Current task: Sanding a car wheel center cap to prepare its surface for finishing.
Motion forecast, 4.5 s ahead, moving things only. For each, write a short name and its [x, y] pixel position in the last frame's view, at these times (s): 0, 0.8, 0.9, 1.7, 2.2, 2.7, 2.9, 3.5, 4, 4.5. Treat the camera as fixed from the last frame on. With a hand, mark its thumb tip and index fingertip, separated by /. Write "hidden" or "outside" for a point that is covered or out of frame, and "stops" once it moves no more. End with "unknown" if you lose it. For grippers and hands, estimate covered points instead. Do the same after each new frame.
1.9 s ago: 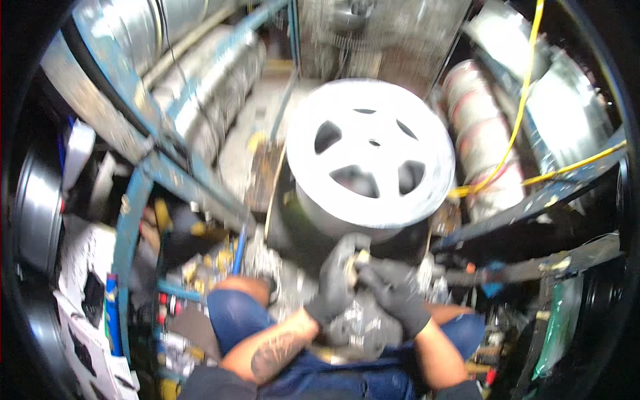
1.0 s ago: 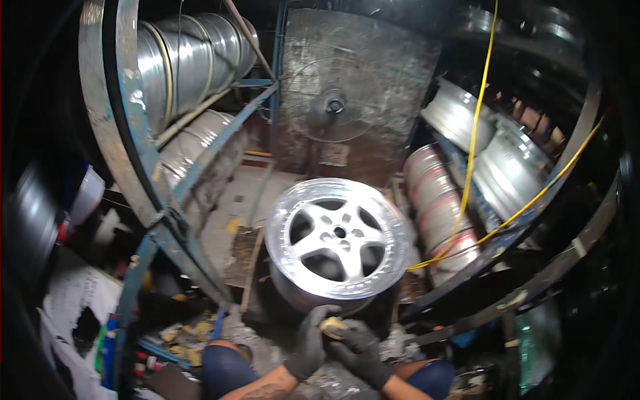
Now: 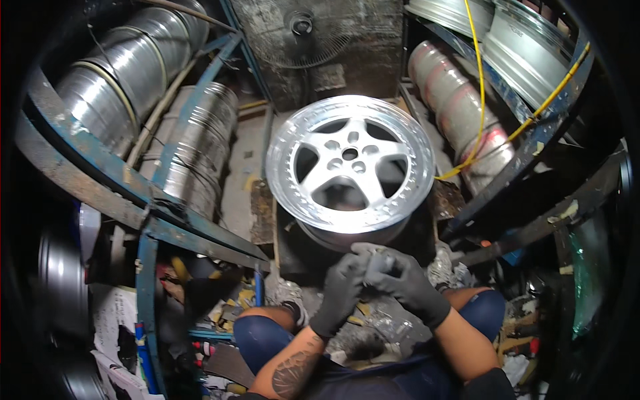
round wheel center cap: [368, 268] [343, 274] [343, 273] [361, 267] [357, 265] [337, 273] [337, 270] [347, 264] [357, 265] [356, 263]
piece of yellow-backed sandpaper: [381, 264] [350, 268] [350, 267] hidden hidden [343, 282] [347, 263] [363, 267] [366, 259] [355, 267]
left hand: [363, 262]/[371, 263] [330, 249]/[346, 243] [333, 250]/[348, 244] [357, 249]/[369, 241] [347, 250]/[358, 239] [327, 254]/[341, 245] [328, 252]/[338, 240] [338, 251]/[341, 236] [350, 252]/[354, 235] [346, 250]/[355, 234]
right hand: [370, 281]/[363, 265] [355, 288]/[347, 271] [352, 291]/[343, 273] [356, 286]/[349, 278] [356, 285]/[357, 281] [346, 295]/[343, 289] [347, 280]/[344, 269] [363, 282]/[359, 278] [364, 273]/[363, 269] [366, 291]/[347, 274]

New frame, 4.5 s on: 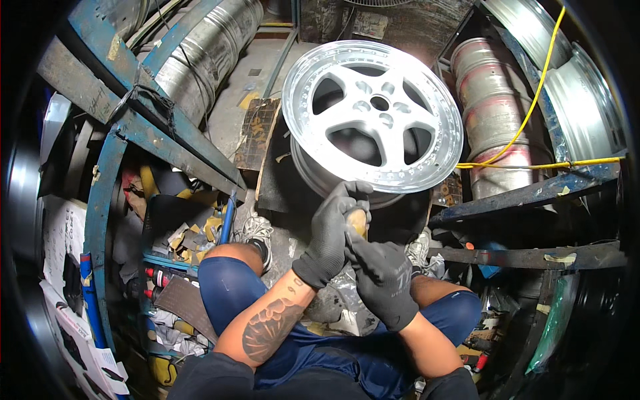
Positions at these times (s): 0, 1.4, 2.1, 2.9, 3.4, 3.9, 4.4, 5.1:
round wheel center cap: [357, 222] [347, 223] [353, 235] [343, 219] [348, 217] [339, 219] [340, 227] [334, 228]
piece of yellow-backed sandpaper: [360, 228] [362, 210] [354, 243] [354, 214] [360, 203] [358, 214] [357, 226] [390, 214]
left hand: [351, 205]/[365, 189] [346, 200]/[354, 186] [341, 178]/[376, 205] [327, 179]/[353, 180] [354, 204]/[356, 179] [339, 198]/[348, 185] [341, 204]/[347, 190] [326, 196]/[341, 183]
right hand: [363, 258]/[350, 235] [360, 234]/[354, 215] [365, 254]/[346, 245] [350, 239]/[347, 216] [355, 227]/[352, 207] [357, 237]/[352, 227] [351, 249]/[348, 231] [393, 223]/[383, 222]

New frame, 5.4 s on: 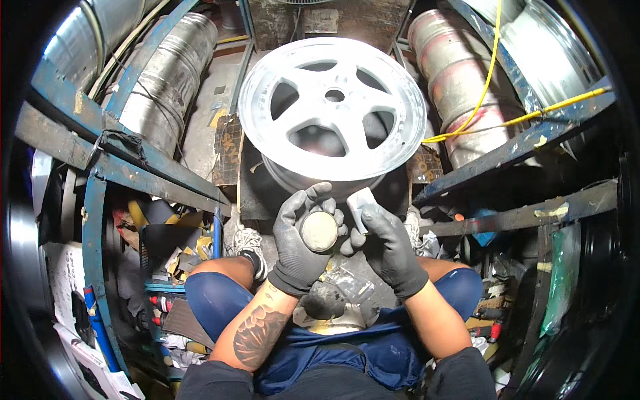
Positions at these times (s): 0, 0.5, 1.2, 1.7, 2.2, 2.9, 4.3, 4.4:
round wheel center cap: [319, 231] [319, 232] [326, 227] [314, 228] [317, 224] hidden [331, 220] [330, 216]
piece of yellow-backed sandpaper: [361, 206] [348, 215] [329, 224] [336, 226] [327, 230] [324, 234] [347, 221] [344, 219]
left hand: [300, 196]/[327, 189] [304, 193]/[325, 187] [311, 198]/[339, 210] [296, 205]/[312, 195] [292, 194]/[318, 203] [300, 204]/[328, 208] [318, 195]/[335, 194] [316, 194]/[333, 193]
right hand: [370, 212]/[351, 210] [337, 238]/[348, 226] [341, 253]/[314, 227] [322, 251]/[318, 228] [332, 261]/[309, 229] [320, 260]/[306, 233] [343, 251]/[319, 226] [341, 251]/[318, 223]

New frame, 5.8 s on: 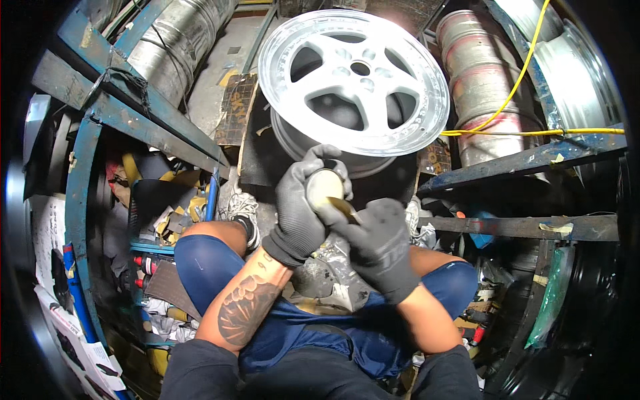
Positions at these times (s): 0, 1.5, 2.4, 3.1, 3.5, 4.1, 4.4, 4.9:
round wheel center cap: [324, 190] [312, 191] [314, 199] [328, 222] [333, 217] [336, 206] [334, 202] [337, 199]
piece of yellow-backed sandpaper: [343, 209] [353, 208] [380, 223] [336, 248] [335, 247] [340, 226] [335, 217] [337, 213]
left hand: [322, 164]/[341, 153] [308, 162]/[323, 150] [301, 165]/[334, 163] [320, 169]/[355, 188] [333, 170]/[361, 196] [341, 176]/[363, 186] [350, 186]/[358, 176] [332, 162]/[357, 170]
right hand: [350, 232]/[329, 202] [365, 231]/[347, 203] [381, 223]/[379, 222] [346, 261]/[327, 244] [347, 253]/[326, 238] [341, 241]/[330, 221] [336, 235]/[326, 217] [343, 229]/[332, 213]

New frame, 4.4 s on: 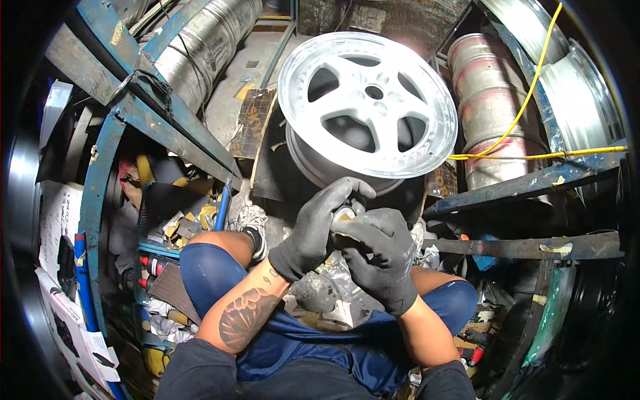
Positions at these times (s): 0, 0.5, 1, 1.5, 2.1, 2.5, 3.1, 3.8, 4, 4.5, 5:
round wheel center cap: [344, 218] [348, 216] [343, 226] [342, 227] [331, 218] [337, 221] [338, 214] [335, 219] [334, 219] [342, 220] [339, 229]
piece of yellow-backed sandpaper: [345, 232] [347, 228] [348, 233] [352, 243] [357, 220] [364, 214] [342, 213] [357, 217] [338, 232] [336, 218] [362, 209]
left hand: [360, 204]/[368, 195] [345, 181]/[367, 189] [354, 202]/[362, 193] [350, 195]/[363, 195] [333, 193]/[341, 182] [331, 188]/[349, 182] [334, 181]/[349, 179] [336, 182]/[352, 187] [331, 181]/[350, 186] [347, 196]/[359, 195] [327, 175]/[349, 204]
right hand: [344, 249]/[336, 231] [352, 244]/[343, 228] [351, 250]/[343, 231] [355, 248]/[343, 234] [341, 248]/[341, 214] [350, 240]/[350, 215] [347, 245]/[334, 224] [353, 246]/[346, 217] [348, 259]/[334, 229] [350, 251]/[335, 227] [358, 250]/[342, 217]

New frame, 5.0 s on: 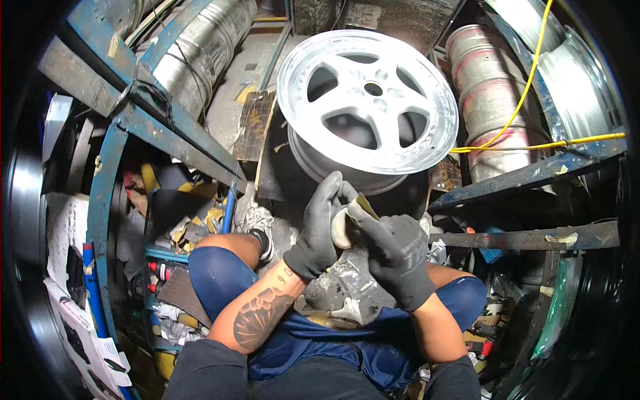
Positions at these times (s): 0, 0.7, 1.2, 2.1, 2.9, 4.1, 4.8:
round wheel center cap: [343, 227] [341, 222] [345, 223] [342, 221] [343, 224] [347, 211] [337, 217]
piece of yellow-backed sandpaper: [364, 207] [349, 237] [345, 227] [361, 226] [367, 210] [353, 212] [339, 221]
left hand: [329, 174]/[352, 202] [325, 173]/[347, 202] [325, 172]/[347, 201] [323, 173]/[347, 200] [319, 173]/[354, 200] [317, 172]/[344, 194] [322, 174]/[337, 193]
right hand: [362, 248]/[345, 216] [367, 256]/[344, 232] [362, 252]/[338, 225] [363, 247]/[357, 231] [363, 231]/[357, 217] [358, 239]/[347, 209] [350, 255]/[332, 228]

